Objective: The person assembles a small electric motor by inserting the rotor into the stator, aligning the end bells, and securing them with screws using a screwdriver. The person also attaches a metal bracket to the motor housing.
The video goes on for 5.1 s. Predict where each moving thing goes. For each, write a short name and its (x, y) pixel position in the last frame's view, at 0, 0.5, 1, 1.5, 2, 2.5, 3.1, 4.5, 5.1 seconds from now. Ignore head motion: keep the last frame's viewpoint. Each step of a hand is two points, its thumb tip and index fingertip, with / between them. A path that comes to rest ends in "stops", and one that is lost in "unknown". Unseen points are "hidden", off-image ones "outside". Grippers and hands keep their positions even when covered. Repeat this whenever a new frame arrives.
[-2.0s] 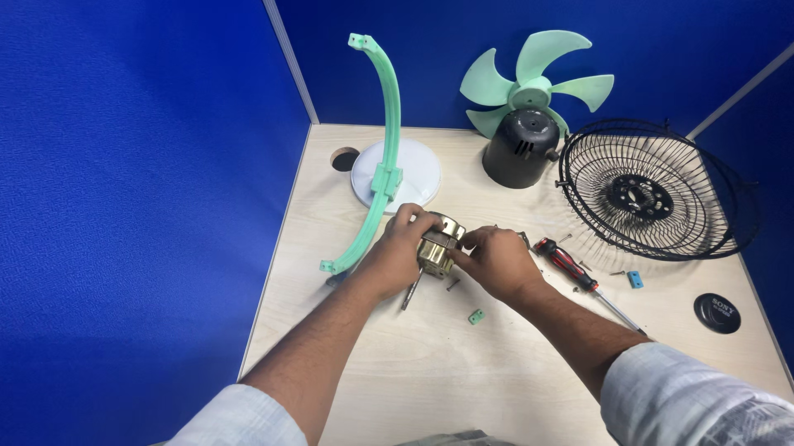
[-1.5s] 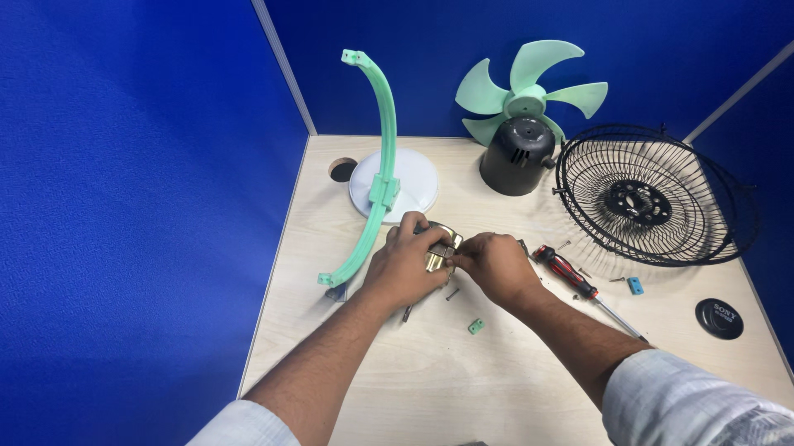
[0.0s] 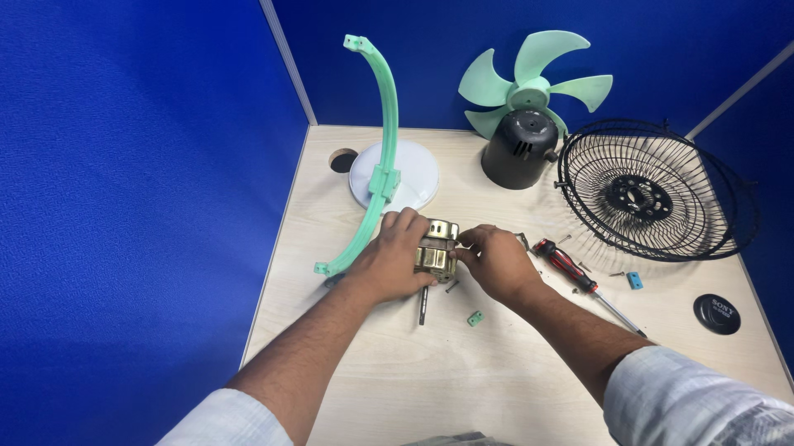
left hand: (429, 286)/(429, 229) (445, 282)/(446, 231) (448, 281)/(447, 230) (446, 280)/(444, 230) (438, 287)/(429, 215) (442, 285)/(424, 215) stops
right hand: (453, 254)/(460, 245) (453, 251)/(459, 240) (454, 255)/(461, 231) (450, 280)/(459, 235) (445, 284)/(456, 243) (446, 281)/(455, 239) (451, 250)/(451, 236) (509, 280)/(515, 263) (571, 291)/(572, 285)

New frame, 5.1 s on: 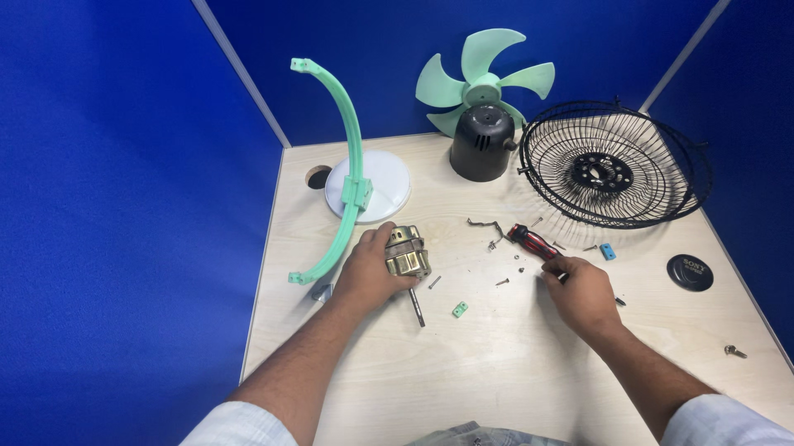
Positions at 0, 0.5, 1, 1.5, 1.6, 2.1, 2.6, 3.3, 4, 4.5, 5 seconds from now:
small metal nut: (516, 256) (516, 256) (511, 250) (482, 233) (463, 239) hidden hidden hidden (430, 235) (419, 231) hidden
left hand: (415, 287)/(388, 223) (417, 289)/(395, 222) (416, 295)/(396, 226) (417, 296)/(397, 229) (417, 296)/(398, 228) (419, 297)/(397, 228) (428, 283)/(406, 229) (425, 267)/(414, 248) (426, 273)/(412, 247) stops
right hand: (548, 276)/(549, 270) (530, 261)/(529, 254) (517, 251)/(518, 255) (482, 236)/(485, 237) (467, 245)/(465, 243) (431, 265)/(431, 238) (427, 261)/(426, 245) (429, 258)/(428, 253) (431, 237)/(431, 238) (425, 233)/(424, 235) (422, 239)/(420, 237)

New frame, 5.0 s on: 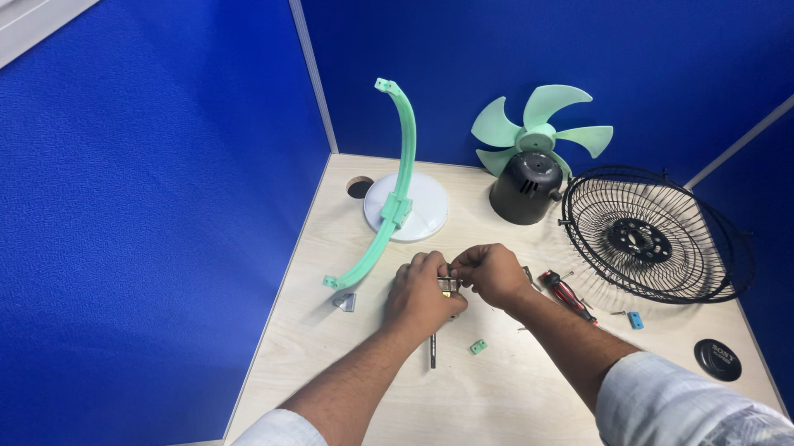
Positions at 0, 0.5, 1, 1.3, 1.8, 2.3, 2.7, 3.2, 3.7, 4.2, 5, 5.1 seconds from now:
right hand: (455, 274)/(454, 272) (459, 274)/(458, 273) (460, 274)/(459, 273) (464, 271)/(460, 276) (456, 273)/(463, 280) (466, 271)/(463, 279) (468, 274)/(464, 281) (461, 276)/(465, 283) (461, 277)/(468, 280) (458, 277)/(468, 286) stops

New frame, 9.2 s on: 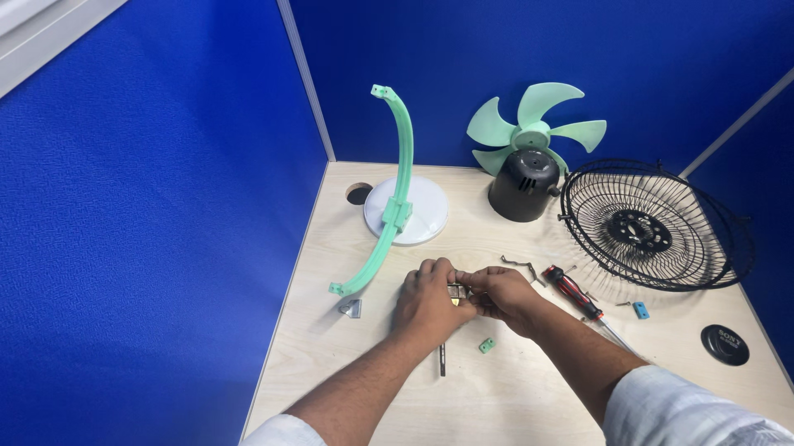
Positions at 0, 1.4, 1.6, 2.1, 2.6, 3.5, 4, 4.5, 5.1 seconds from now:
red and black screwdriver: (594, 311) (597, 315) (595, 315) (599, 311) (615, 281) (557, 333) (541, 330) (532, 344) (525, 341)
left hand: (470, 314)/(451, 279) (468, 310)/(463, 275) (466, 313)/(460, 279) (468, 310)/(460, 276) (469, 310)/(463, 280) (466, 303)/(454, 277) (463, 289)/(452, 265) (460, 281)/(453, 264) (459, 280)/(454, 265)
right hand: (465, 276)/(467, 286) (607, 344)/(621, 336) (613, 347)/(625, 338) (629, 349)/(636, 351) (645, 264)/(646, 272) (553, 310)/(539, 321) (532, 345)/(520, 321) (527, 370)/(515, 340) (520, 365)/(507, 341)

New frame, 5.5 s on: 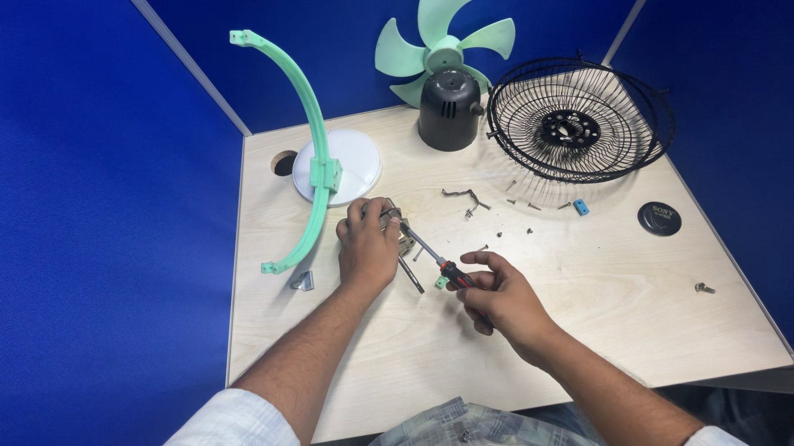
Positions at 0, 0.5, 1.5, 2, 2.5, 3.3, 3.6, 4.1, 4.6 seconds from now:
right hand: (459, 297)/(458, 267) (468, 285)/(457, 292) (456, 286)/(457, 283) (456, 294)/(462, 283) (460, 290)/(460, 286) (468, 279)/(459, 300) (458, 291)/(462, 301) (454, 305)/(467, 296) (459, 274)/(468, 278)

